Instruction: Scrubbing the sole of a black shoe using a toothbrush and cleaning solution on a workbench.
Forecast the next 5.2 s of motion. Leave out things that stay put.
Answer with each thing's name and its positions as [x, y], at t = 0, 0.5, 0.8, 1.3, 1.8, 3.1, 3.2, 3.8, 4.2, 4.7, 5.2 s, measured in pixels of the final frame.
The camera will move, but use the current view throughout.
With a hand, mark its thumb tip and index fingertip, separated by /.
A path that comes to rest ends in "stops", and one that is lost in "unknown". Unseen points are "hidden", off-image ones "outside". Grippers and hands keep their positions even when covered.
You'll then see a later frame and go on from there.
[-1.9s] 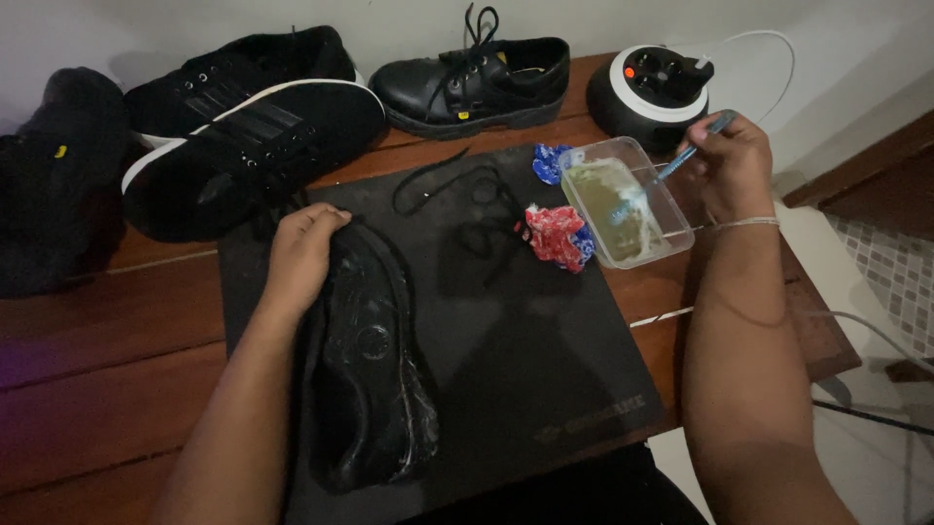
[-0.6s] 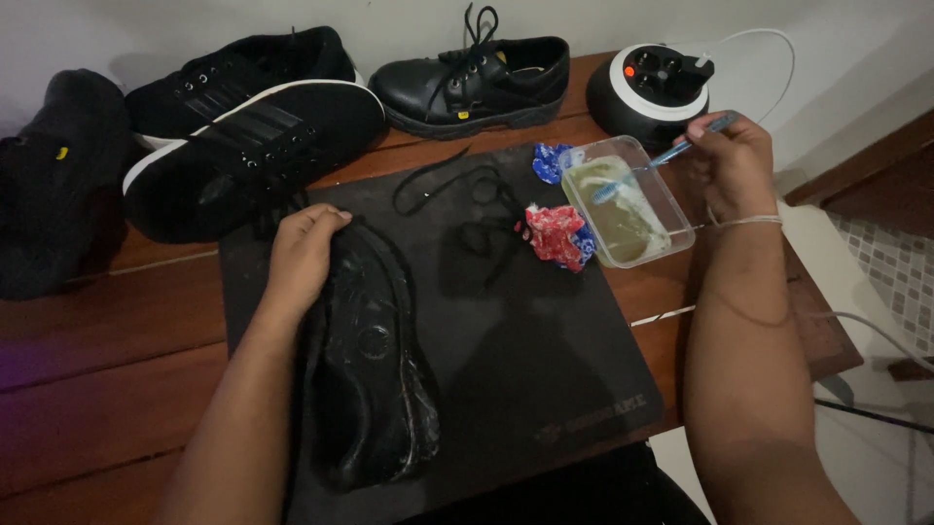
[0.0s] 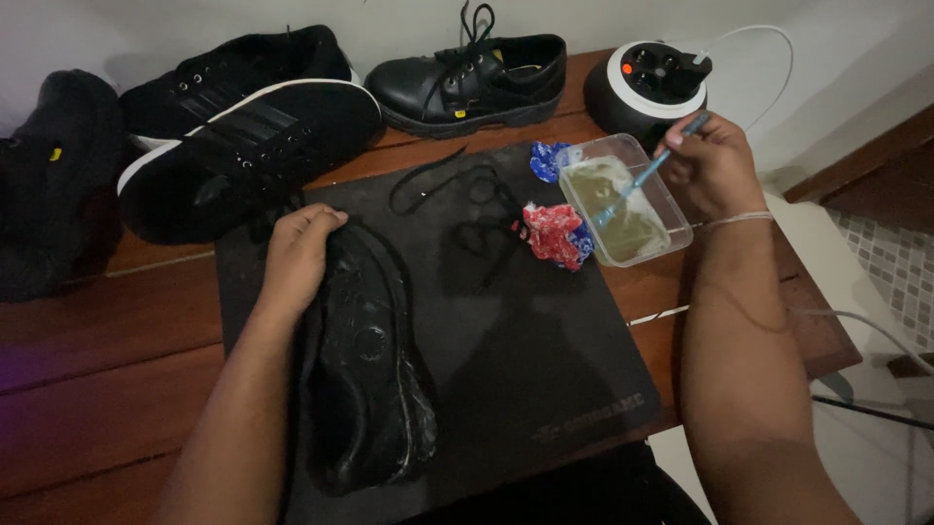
blue toothbrush: [652, 168] [665, 158] [650, 141] [660, 183] [667, 143] [672, 141] [664, 139] [658, 183] [681, 155] [657, 148] [650, 148]
right hand: [660, 131]/[664, 132] [688, 124]/[690, 123] [681, 118]/[686, 121] [669, 144]/[674, 150] [696, 112]/[701, 113] [701, 114]/[709, 114] [690, 115]/[695, 118] [665, 141]/[667, 141] [708, 119]/[714, 117] [680, 110]/[688, 110] [664, 111]/[671, 109]

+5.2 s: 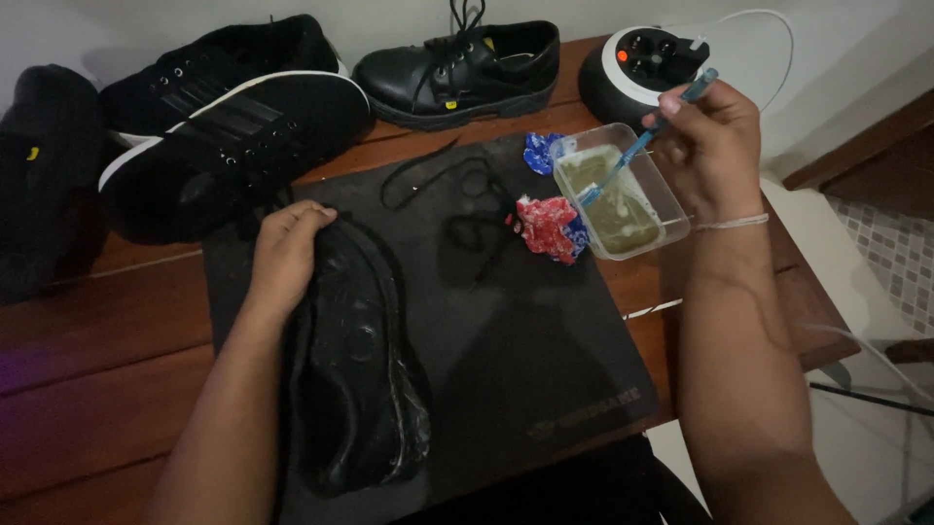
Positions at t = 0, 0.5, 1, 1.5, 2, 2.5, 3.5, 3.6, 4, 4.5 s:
blue toothbrush: [645, 139] [642, 131] [641, 137] [630, 141] [615, 150] [610, 154] [608, 165] [607, 167] [616, 161] [651, 141]
black shoe with soapy streaks: [355, 353] [356, 353] [355, 354] [354, 354] [354, 353] [355, 353] [356, 353] [356, 354] [356, 354] [368, 339]
left hand: [328, 211]/[333, 234] [328, 210]/[333, 233] [328, 211]/[335, 233] [328, 210]/[332, 234] [328, 210]/[328, 236] [328, 209]/[335, 230] [330, 210]/[331, 236] [328, 210]/[337, 231] [329, 209]/[332, 233] [350, 207]/[336, 234]
right hand: [660, 101]/[667, 98] [655, 95]/[660, 94] [646, 104]/[653, 97] [633, 112]/[636, 110] [606, 134]/[611, 125] [601, 142]/[608, 133] [595, 163]/[604, 147] [594, 163]/[602, 149] [605, 150]/[617, 140] [704, 100]/[700, 110]

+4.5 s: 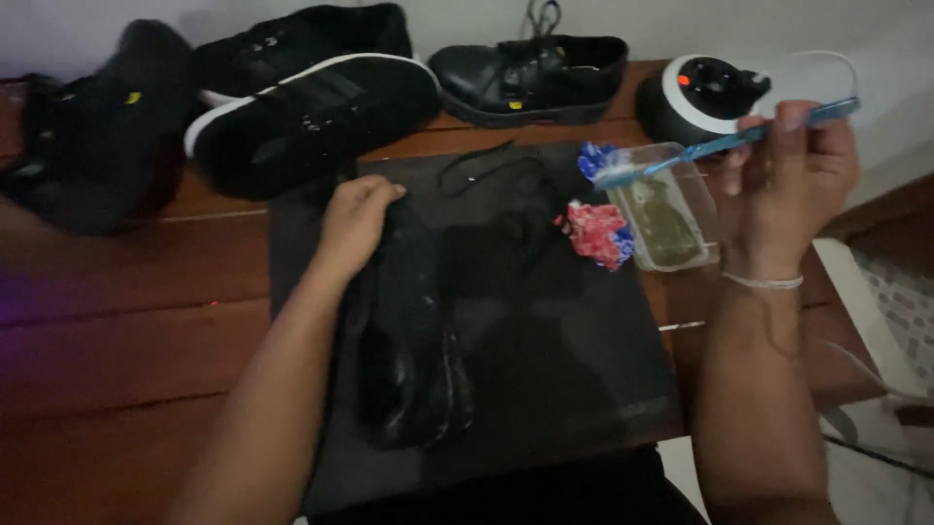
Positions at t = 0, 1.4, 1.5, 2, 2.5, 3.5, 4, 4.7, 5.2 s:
blue toothbrush: [722, 143] [452, 259] [458, 226] [440, 304] [466, 227] [472, 197] [444, 258] [461, 289] [452, 236]
black shoe with soapy streaks: [404, 321] [391, 331] [389, 327] [383, 329] [383, 327] [400, 325] [408, 324] stops
left hand: [398, 187]/[382, 213] [369, 183]/[373, 206] [364, 179]/[370, 200] [362, 182]/[357, 201] [368, 181]/[351, 202] [384, 179]/[371, 204] [385, 179]/[385, 205] stops
right hand: [790, 104]/[782, 114] [452, 225]/[470, 221] [471, 189]/[486, 196] [441, 276]/[451, 261] [474, 196]/[486, 195] [489, 170]/[500, 174] [446, 230]/[465, 228] [444, 247]/[464, 244] [455, 198]/[466, 213]

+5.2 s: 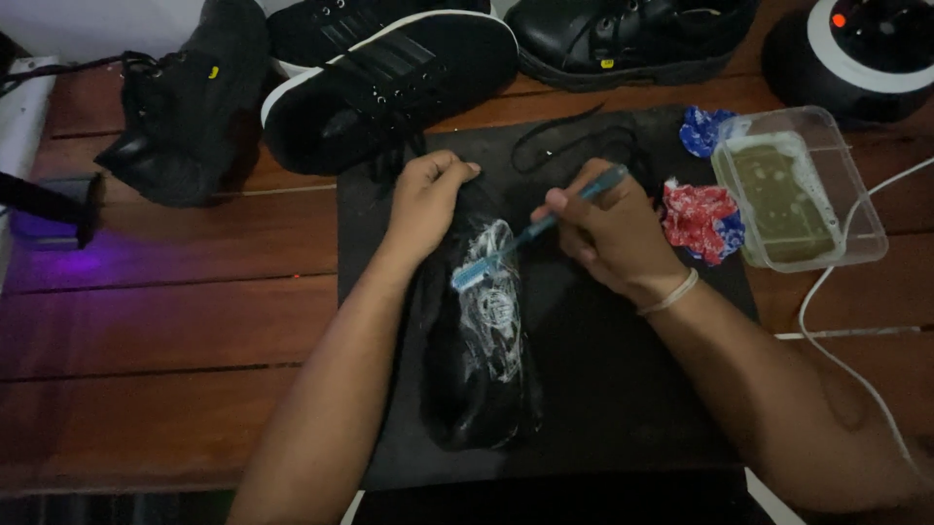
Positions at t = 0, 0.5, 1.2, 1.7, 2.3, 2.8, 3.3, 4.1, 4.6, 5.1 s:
blue toothbrush: [537, 229] [522, 286] [530, 284] [555, 228] [541, 303] [551, 271] [542, 314] [569, 230] [553, 266] [551, 223]
black shoe with soapy streaks: [479, 312] [484, 313] [460, 278] [461, 278] [463, 277] stops
left hand: [470, 160]/[464, 190] [473, 162]/[466, 191] [384, 143]/[390, 176] [382, 141]/[383, 174] [387, 139]/[387, 174] [388, 143]/[393, 175] [386, 144]/[387, 178] [389, 144]/[395, 172] stops
right hand: [546, 188]/[556, 205] [524, 254]/[545, 250] [532, 246]/[551, 239] [571, 184]/[583, 190] [540, 269]/[550, 262] [554, 234]/[562, 234] [531, 285]/[550, 283] [576, 193]/[585, 193] [552, 230]/[566, 226] [568, 190]/[583, 185]

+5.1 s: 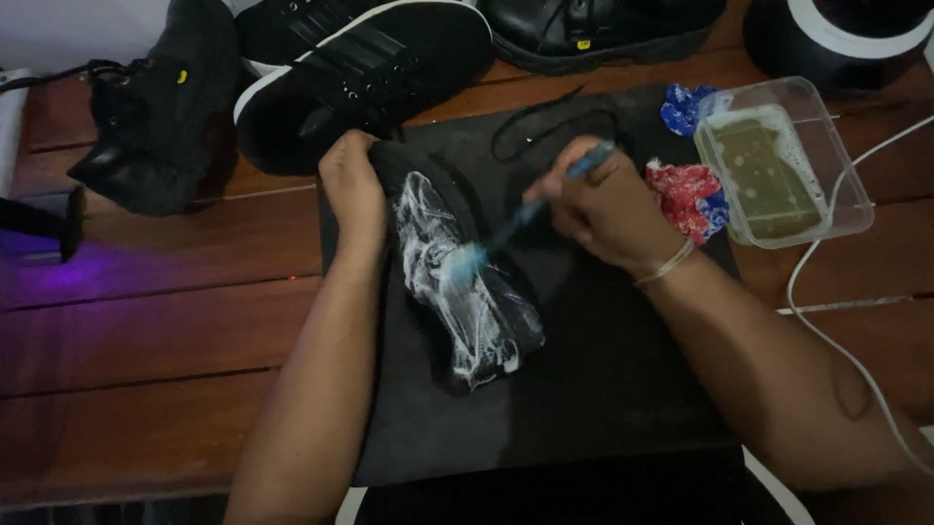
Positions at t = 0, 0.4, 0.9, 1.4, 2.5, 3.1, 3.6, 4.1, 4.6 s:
blue toothbrush: [528, 213] [535, 198] [561, 274] [550, 194] [566, 246] [549, 235] [549, 212] [560, 187] [553, 217]
black shoe with soapy streaks: [451, 268] [452, 269] [452, 271] [452, 271] [457, 272] [470, 295] stops
left hand: [363, 133]/[369, 168] [367, 137]/[369, 171] [367, 133]/[373, 166] [369, 137]/[371, 168] [373, 131]/[384, 160] [417, 146]/[429, 170] stops
right hand: [544, 178]/[558, 172] [551, 164]/[561, 167] [544, 257]/[560, 237] [562, 158]/[569, 164] [562, 217]/[573, 205] [553, 205]/[566, 199] [561, 173]/[571, 175] [576, 154]/[587, 153] [555, 186]/[572, 177]

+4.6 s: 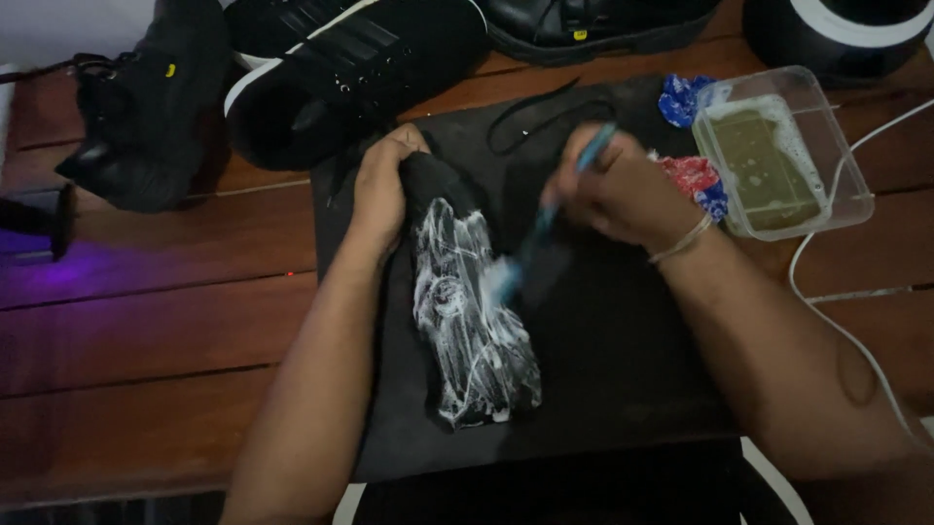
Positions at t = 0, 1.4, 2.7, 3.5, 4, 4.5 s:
blue toothbrush: [549, 213] [559, 175] [555, 170] [547, 193] [549, 241] [535, 210]
black shoe with soapy streaks: [464, 293] [453, 295] [473, 306] [483, 304] [487, 303] [503, 297]
left hand: [410, 141]/[422, 167] [412, 147]/[429, 166] [430, 153]/[446, 176] [435, 151]/[451, 175] stops
right hand: [551, 181]/[568, 172] [578, 141]/[591, 146] [577, 135]/[585, 137] [559, 155]/[575, 158] [545, 203]/[565, 193] [538, 177]/[553, 176]

